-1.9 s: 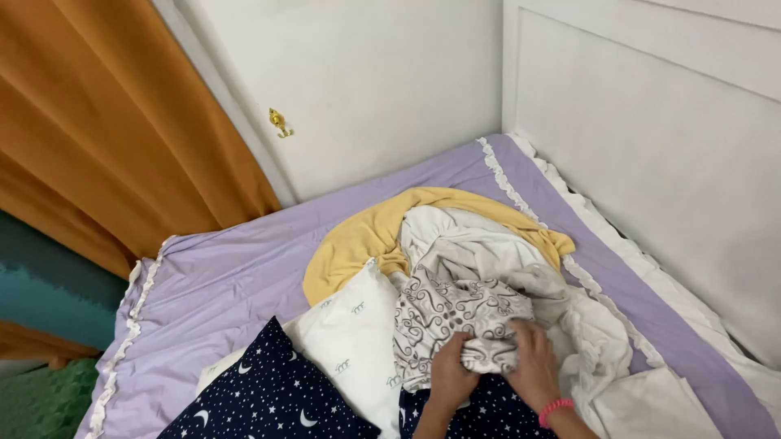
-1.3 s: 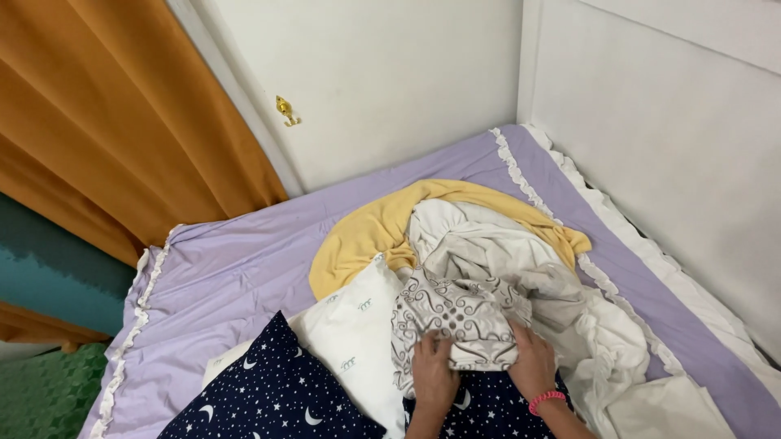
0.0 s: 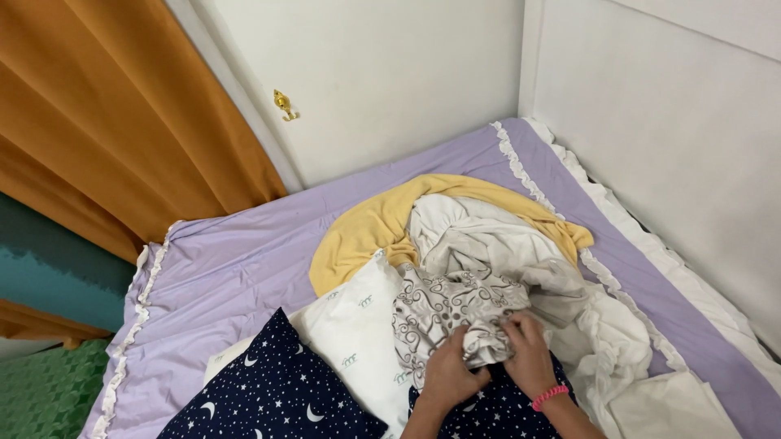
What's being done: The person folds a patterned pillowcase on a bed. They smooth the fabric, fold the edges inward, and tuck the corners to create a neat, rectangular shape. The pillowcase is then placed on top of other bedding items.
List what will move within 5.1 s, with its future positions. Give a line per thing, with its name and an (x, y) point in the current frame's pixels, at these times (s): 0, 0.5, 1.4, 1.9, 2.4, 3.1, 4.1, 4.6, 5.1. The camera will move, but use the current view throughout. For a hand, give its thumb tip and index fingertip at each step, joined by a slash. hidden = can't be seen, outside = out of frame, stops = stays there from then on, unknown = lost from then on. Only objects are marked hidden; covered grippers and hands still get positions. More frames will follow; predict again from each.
white pillowcase with brown swirl pattern: (456, 315) (467, 318) (468, 322) (461, 322) (461, 318) (481, 313) (479, 344) (470, 339) (474, 339)
left hand: (487, 372)/(467, 325) (474, 359)/(471, 341) (497, 378)/(497, 361) (435, 374)/(439, 350) (435, 369)/(435, 351) (448, 364)/(450, 348) (438, 397)/(419, 396) (451, 418)/(458, 387) (455, 412)/(437, 374)
right hand: (508, 351)/(501, 322) (516, 362)/(517, 338) (515, 336)/(519, 316) (513, 354)/(504, 324) (489, 365)/(473, 340) (459, 368)/(445, 339) (505, 416)/(491, 382) (547, 380)/(531, 351) (538, 384)/(541, 364)

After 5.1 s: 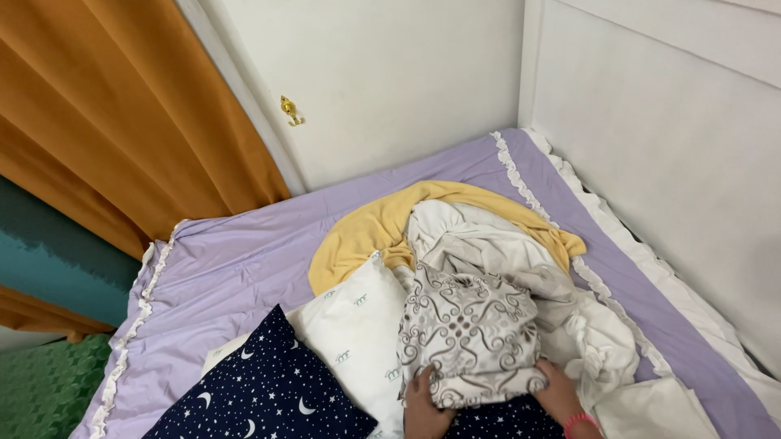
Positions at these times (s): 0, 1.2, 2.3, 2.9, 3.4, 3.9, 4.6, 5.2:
white pillowcase with brown swirl pattern: (469, 337) (481, 283) (544, 277) (534, 285) (518, 287) (508, 292) (500, 288) (493, 262)
left hand: (448, 404)/(432, 368) (464, 351)/(437, 310) (498, 314)/(481, 284) (487, 342)/(469, 315) (470, 344)/(478, 317) (480, 352)/(441, 309) (469, 352)/(455, 321) (470, 293)/(453, 253)
right hand: (529, 381)/(533, 363) (472, 350)/(458, 321) (512, 335)/(514, 314) (525, 327)/(523, 315) (505, 355)/(510, 315) (520, 354)/(505, 321) (515, 347)/(506, 305) (480, 307)/(485, 267)

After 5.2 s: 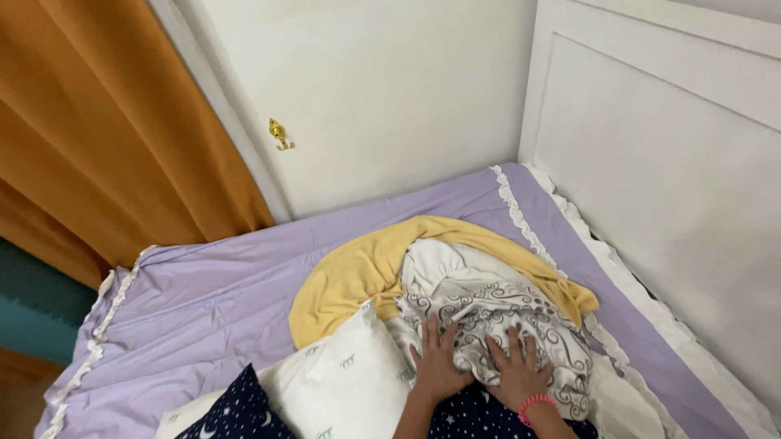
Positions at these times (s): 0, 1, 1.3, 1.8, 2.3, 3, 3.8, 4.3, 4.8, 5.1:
white pillowcase with brown swirl pattern: (498, 335) (494, 358) (488, 363) (482, 384) (484, 375) (487, 370) (492, 368) (495, 382) (494, 362) (494, 359)
left hand: (472, 374)/(453, 322) (469, 416)/(455, 380) (473, 436)/(466, 397) outside/(480, 438) outside/(472, 432) outside/(465, 398) outside/(486, 418) outside/(498, 435) outside/(475, 422) outside/(475, 421)
right hand: (483, 389)/(488, 338) (497, 414)/(497, 394) outside/(484, 400) (519, 358)/(523, 340) (532, 346)/(552, 327) (505, 407)/(498, 391) (512, 403)/(507, 371) (519, 342)/(534, 307) outside/(499, 420) outside/(489, 402)

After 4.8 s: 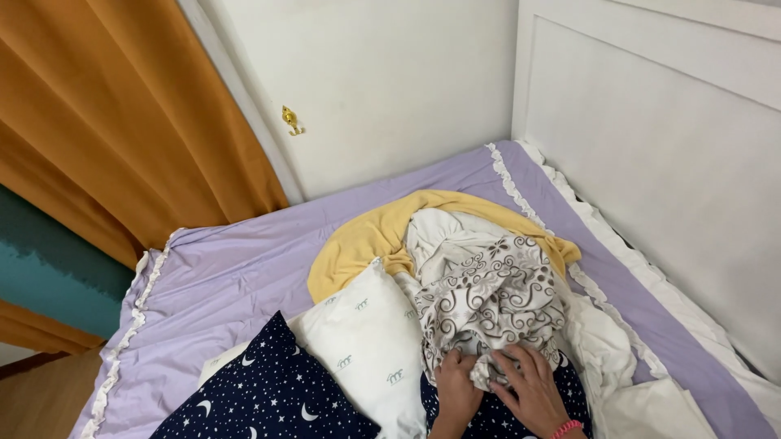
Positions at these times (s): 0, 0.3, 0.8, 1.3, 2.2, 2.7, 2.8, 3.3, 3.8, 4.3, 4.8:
left hand: (486, 374)/(477, 358) (481, 373)/(476, 355) (455, 362)/(453, 334) (480, 380)/(462, 344) (460, 374)/(454, 357) (456, 387)/(458, 366) (469, 377)/(466, 360) (461, 378)/(456, 366) (465, 358)/(442, 308) (475, 386)/(466, 366) (463, 374)/(446, 344)
right hand: (494, 383)/(497, 351) (486, 376)/(487, 336) (494, 351)/(495, 345) (501, 362)/(483, 317) (503, 379)/(496, 348) (500, 387)/(488, 353) (491, 391)/(478, 344) (496, 392)/(488, 360) (487, 375)/(477, 327) (489, 360)/(474, 333) (472, 379)/(470, 361)

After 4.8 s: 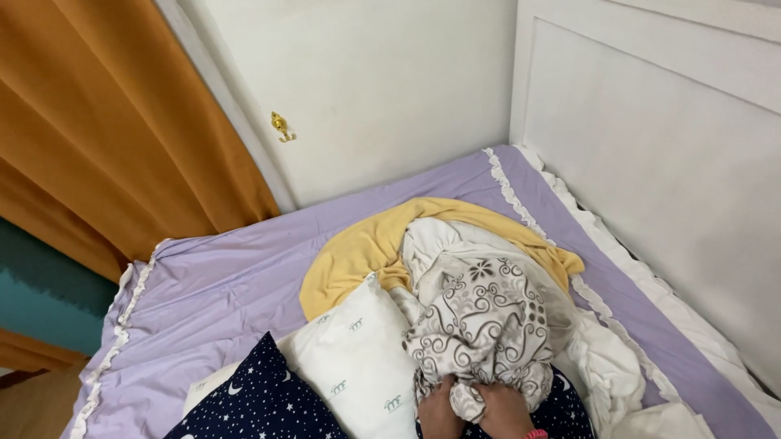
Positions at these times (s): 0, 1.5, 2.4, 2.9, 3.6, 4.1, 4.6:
white pillowcase with brown swirl pattern: (482, 332) (496, 343) (451, 327) (463, 326) (466, 336) (474, 333) (477, 338)
left hand: (464, 397)/(446, 365) (500, 412)/(491, 362) (450, 377)/(434, 370) (470, 372)/(477, 353) (458, 370)/(455, 362) (504, 382)/(482, 337) (472, 367)/(473, 356)
right hand: (474, 403)/(471, 383) (518, 417)/(507, 395) (504, 376)/(494, 342) (514, 407)/(501, 381) (489, 420)/(497, 385) (509, 390)/(500, 364) (521, 418)/(514, 387)

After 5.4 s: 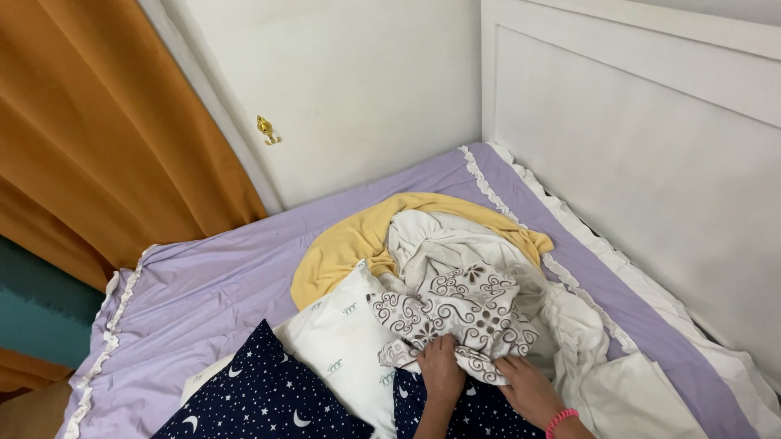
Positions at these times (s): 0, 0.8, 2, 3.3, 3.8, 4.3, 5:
white pillowcase with brown swirl pattern: (455, 321) (459, 317) (453, 321) (465, 322) (472, 324) (482, 331) (488, 342)
left hand: (455, 360)/(454, 344) (478, 358)/(479, 338) (464, 359)/(461, 339) (469, 385)/(472, 357) (452, 385)/(444, 350) (468, 396)/(460, 380) (443, 399)/(437, 389)
right hand: (501, 386)/(494, 357) (500, 381)/(489, 346) (496, 393)/(487, 364) (500, 388)/(484, 352) (511, 398)/(499, 368) (481, 398)/(459, 341) (510, 397)/(489, 377)

